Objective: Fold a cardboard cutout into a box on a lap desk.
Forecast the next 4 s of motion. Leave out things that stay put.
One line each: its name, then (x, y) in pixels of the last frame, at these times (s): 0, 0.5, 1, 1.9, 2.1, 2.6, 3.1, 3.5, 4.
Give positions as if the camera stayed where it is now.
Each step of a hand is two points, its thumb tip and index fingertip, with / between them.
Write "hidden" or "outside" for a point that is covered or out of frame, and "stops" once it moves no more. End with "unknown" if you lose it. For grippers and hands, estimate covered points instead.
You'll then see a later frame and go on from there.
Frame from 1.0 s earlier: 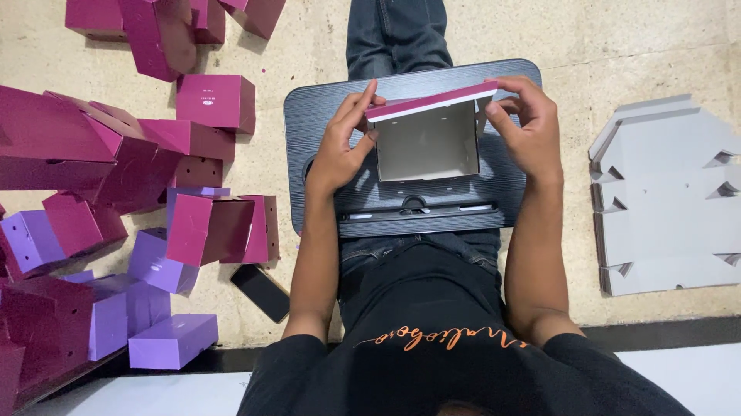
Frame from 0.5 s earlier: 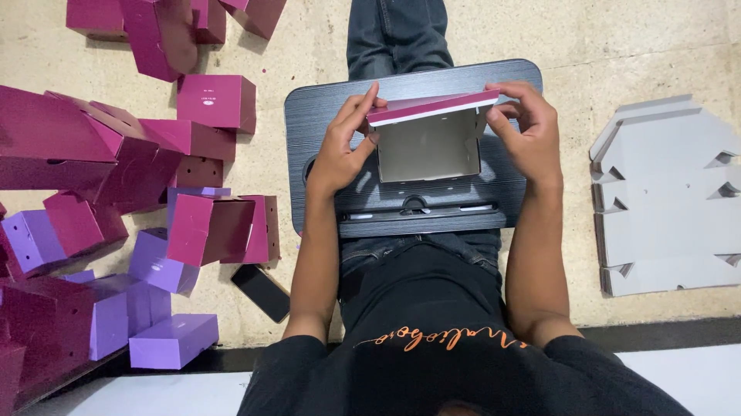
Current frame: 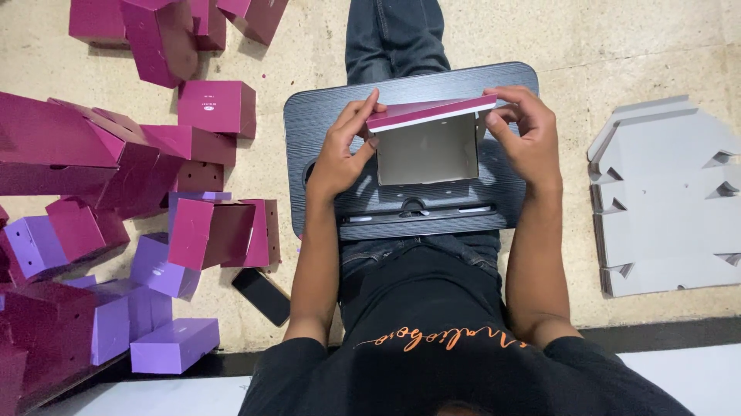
magenta cardboard box: (430, 140) (430, 139) (427, 139) (427, 140) (427, 141) (424, 139) (424, 135) (405, 143) (321, 141)
left hand: (377, 138)/(377, 90) (381, 143)/(384, 99) (395, 170)/(390, 129) (399, 183)/(404, 165) (399, 184)/(405, 167) (397, 183)/(403, 167) (381, 164)/(373, 138) (364, 168)/(346, 139) (284, 187)/(267, 158)
right hand: (487, 113)/(489, 90) (481, 124)/(486, 100) (471, 156)/(477, 125) (469, 171)/(464, 150) (468, 172)/(463, 149) (466, 167)/(464, 153) (471, 157)/(474, 128) (456, 161)/(461, 118) (447, 166)/(436, 139)

